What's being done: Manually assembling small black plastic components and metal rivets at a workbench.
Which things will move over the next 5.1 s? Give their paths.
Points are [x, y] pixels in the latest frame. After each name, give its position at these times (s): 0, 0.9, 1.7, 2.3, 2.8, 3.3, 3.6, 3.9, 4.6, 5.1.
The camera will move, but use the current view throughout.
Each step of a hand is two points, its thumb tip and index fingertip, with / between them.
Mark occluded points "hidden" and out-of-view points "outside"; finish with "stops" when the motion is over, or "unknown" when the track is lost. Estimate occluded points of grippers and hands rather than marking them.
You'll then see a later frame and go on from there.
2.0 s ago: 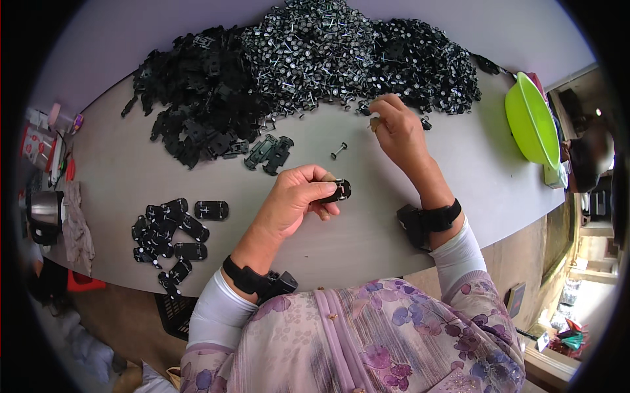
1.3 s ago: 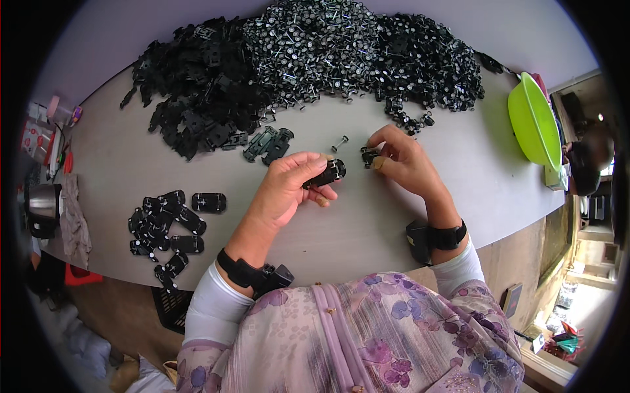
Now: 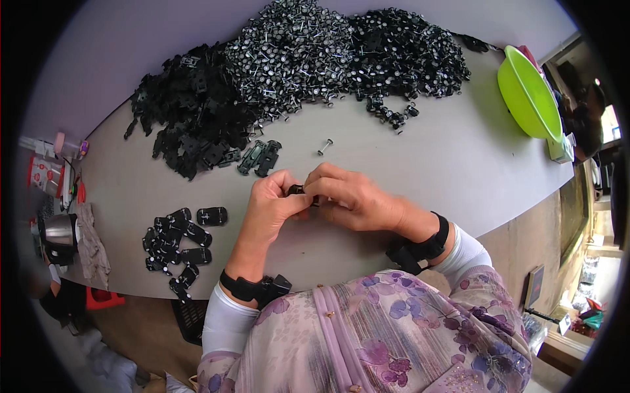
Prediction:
black toy car chassis: [299, 192] [213, 226] [213, 226] [213, 226] [213, 226] [213, 226] [213, 226] [213, 226] [213, 226] hidden
metal axle with wheels: [325, 146] hidden [325, 166] [329, 176] [330, 175] hidden hidden hidden hidden hidden
black toy car chassis: [251, 157] hidden [308, 168] [319, 179] [318, 176] [320, 175] [316, 175] [319, 178] [324, 181] [234, 219]
black toy car chassis: [268, 158] [274, 151] [329, 211] stops
black gearbox with wheels: hidden hidden hidden hidden hidden [385, 139] [326, 175] [328, 176] [328, 180] hidden
left hand: [308, 195]/[296, 198] [273, 161]/[266, 151] [317, 178]/[312, 161] [319, 169]/[324, 173] [318, 169]/[320, 176] [301, 155]/[324, 162] [306, 159]/[327, 166] [312, 165]/[321, 175] [323, 173]/[322, 185] [240, 214]/[228, 220]
right hand: [332, 192]/[323, 180] [339, 156]/[339, 153] [335, 176]/[330, 163] [339, 188]/[339, 185] [339, 181]/[343, 169] [394, 142]/[386, 137] [342, 183]/[336, 178] [344, 183]/[337, 178] [343, 189]/[341, 185] [373, 117]/[370, 110]

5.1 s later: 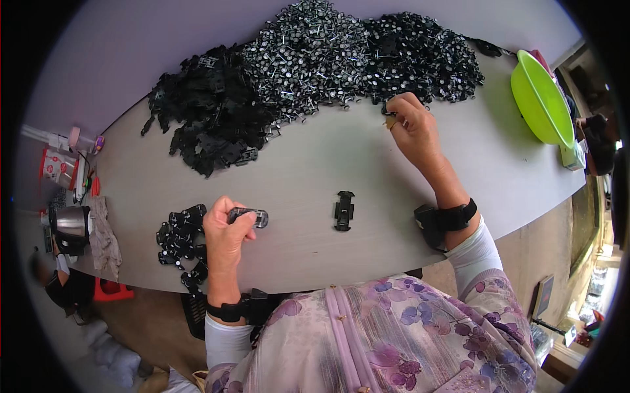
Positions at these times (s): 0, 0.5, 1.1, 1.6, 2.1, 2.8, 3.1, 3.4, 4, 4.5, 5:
black toy car chassis: [248, 217] [239, 215] [229, 213] stops
black toy car chassis: hidden hidden hidden hidden hidden [311, 159] [322, 168] [329, 171] [328, 174] [338, 182] [339, 181]
black toy car chassis: hidden hidden [312, 148] [356, 151] stops
black toy car chassis: hidden hidden [318, 161] [355, 172] stops
grey-green toy car chassis: hidden hidden hidden [298, 137] [333, 131] stops
left hand: [254, 214]/[242, 218] [253, 193]/[242, 178] [303, 166]/[295, 140] [275, 169]/[264, 138] [315, 155]/[315, 139] [306, 154]/[308, 147] [322, 170]/[325, 164] [330, 175]/[329, 169] [333, 175]/[332, 159] [338, 184]/[340, 177] [331, 174]/[337, 178]
right hand: [387, 121]/[383, 113] [350, 117]/[348, 114] [376, 142]/[370, 133] [369, 142]/[361, 132] [386, 133]/[373, 122] [391, 145]/[389, 140] [386, 150]/[385, 141] [359, 180]/[354, 166] [352, 188]/[349, 174] [354, 192]/[354, 184] [351, 191]/[356, 189]

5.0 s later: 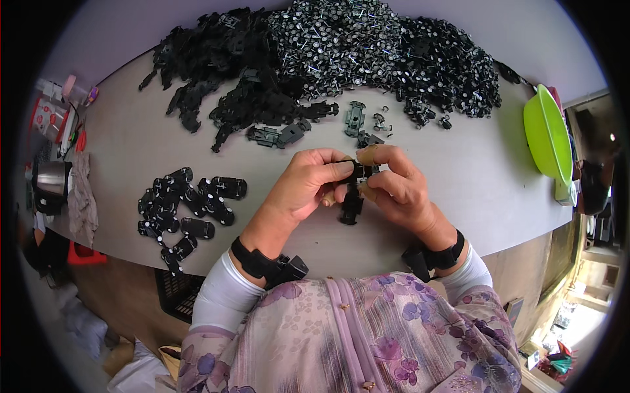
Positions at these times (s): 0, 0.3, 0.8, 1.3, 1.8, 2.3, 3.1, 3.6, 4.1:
black toy car chassis: [355, 172] [357, 176] [343, 168] [346, 169] [343, 167] [348, 166] [350, 177] [228, 201] hidden
metal axle with wheels: [365, 172] [360, 171] [353, 169] [357, 170] [355, 168] hidden hidden hidden hidden
black gearbox with wheels: hidden hidden [424, 120] [419, 136] [411, 143] [358, 164] hidden hidden hidden
left hand: [348, 163]/[353, 168] [347, 163]/[354, 168] [340, 158]/[346, 157] [341, 153]/[350, 157] [335, 145]/[350, 155] [334, 144]/[356, 155] [347, 160]/[350, 173] [237, 199]/[226, 205] [339, 208]/[328, 195]
right hand: [366, 184]/[374, 183] [366, 186]/[375, 187] [428, 126]/[430, 118] [434, 140]/[426, 130] [420, 145]/[415, 137] [366, 176]/[364, 168] [362, 186]/[360, 180] [392, 171]/[386, 163] [412, 131]/[407, 123]

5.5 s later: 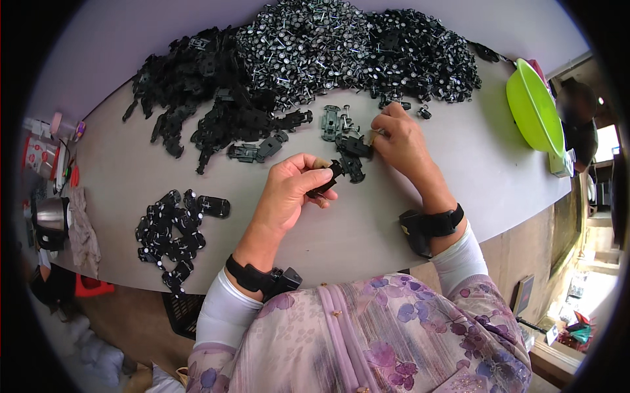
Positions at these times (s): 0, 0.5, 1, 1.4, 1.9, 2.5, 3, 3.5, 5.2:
black toy car chassis: [326, 178] [315, 167] [326, 177] [330, 178] [328, 177] [332, 178] [333, 181] [330, 179] [246, 217]
metal axle with wheels: [372, 138] [362, 152] [351, 166] [341, 179] [342, 177] [341, 180] [342, 183] [340, 180] hidden
black gearbox with wheels: hidden hidden hidden hidden hidden [405, 104] [393, 152] [387, 147] hidden
left hand: [329, 175]/[327, 169] [315, 164]/[309, 155] [329, 170]/[333, 175] [320, 163]/[328, 170] [322, 164]/[333, 167] [323, 169]/[332, 169] [324, 169]/[334, 169] [322, 168]/[332, 168] [247, 216]/[242, 221]
right hand: [374, 133]/[376, 124] [362, 158]/[362, 144] [347, 188]/[342, 175] [346, 190]/[348, 188] [345, 188]/[348, 186] [409, 118]/[403, 109] [400, 148]/[404, 153] [397, 149]/[392, 140] [369, 159]/[363, 152]

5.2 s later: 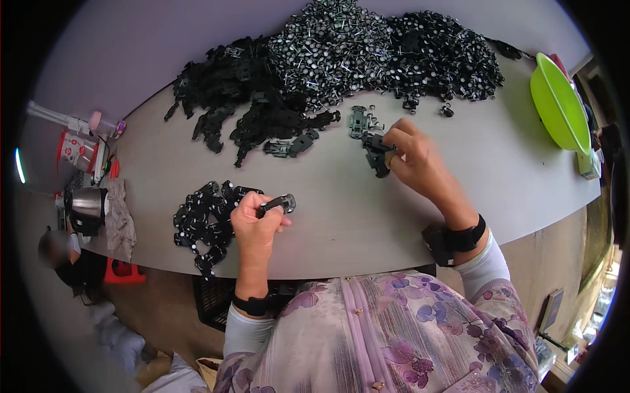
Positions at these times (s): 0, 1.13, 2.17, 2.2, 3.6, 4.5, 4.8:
black toy car chassis: [277, 205] [245, 218] stops
black toy car chassis: [376, 143] [345, 170] [354, 170] [354, 170] [350, 181] [352, 174] [351, 174]
metal axle with wheels: hidden [382, 130] [393, 137] [393, 137] hidden hidden hidden
black gearbox with wheels: hidden hidden hidden hidden [417, 138] [355, 169] [354, 170]
left hand: [278, 207]/[274, 211] [353, 169]/[352, 163] [353, 170]/[353, 169] [354, 170]/[353, 170] [352, 175]/[353, 176] [331, 151]/[356, 162] [340, 156]/[350, 170]
right hand: [392, 155]/[386, 148] [390, 126]/[388, 122] [401, 153]/[400, 146] [401, 154]/[401, 147] [421, 136]/[422, 136] [367, 177]/[362, 172] [368, 177]/[362, 171]

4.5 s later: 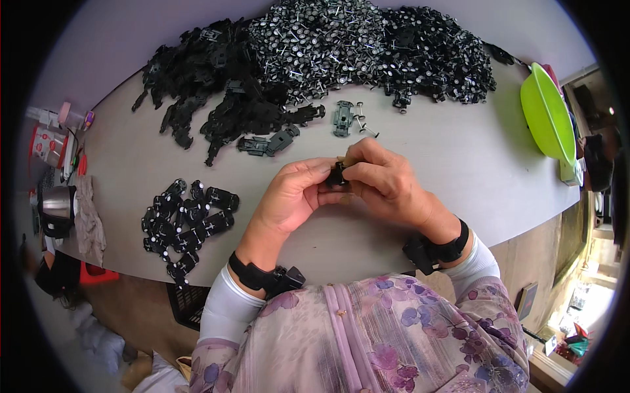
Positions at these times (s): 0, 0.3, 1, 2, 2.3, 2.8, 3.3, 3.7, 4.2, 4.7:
black toy car chassis: [336, 176] [335, 176] [317, 194] hidden hidden hidden hidden hidden hidden hidden
black toy car chassis: hidden hidden hidden [339, 157] [346, 159] [342, 171] [348, 166] stops
metal axle with wheels: [370, 133] [370, 133] [370, 133] [379, 146] [359, 158] [352, 170] [356, 166] [354, 165] hidden hidden
black gearbox with wheels: hidden hidden hidden hidden hidden [402, 102] [402, 102] [381, 140] [354, 161] [351, 167]
left hand: [314, 151]/[342, 163] [325, 157]/[335, 173] [316, 195]/[299, 198] [342, 171]/[340, 159] [347, 168]/[345, 159] [341, 171]/[342, 167] [342, 163]/[343, 165] [343, 160]/[347, 160] [337, 148]/[354, 160] [345, 155]/[347, 172]
right hand: [353, 182]/[350, 177] [355, 182]/[350, 176] [349, 193]/[338, 180] [382, 151]/[380, 140] [368, 168]/[366, 152] [356, 183]/[360, 175] [407, 111]/[406, 100] [392, 147]/[385, 138] [368, 171]/[364, 164] [361, 176]/[358, 173]

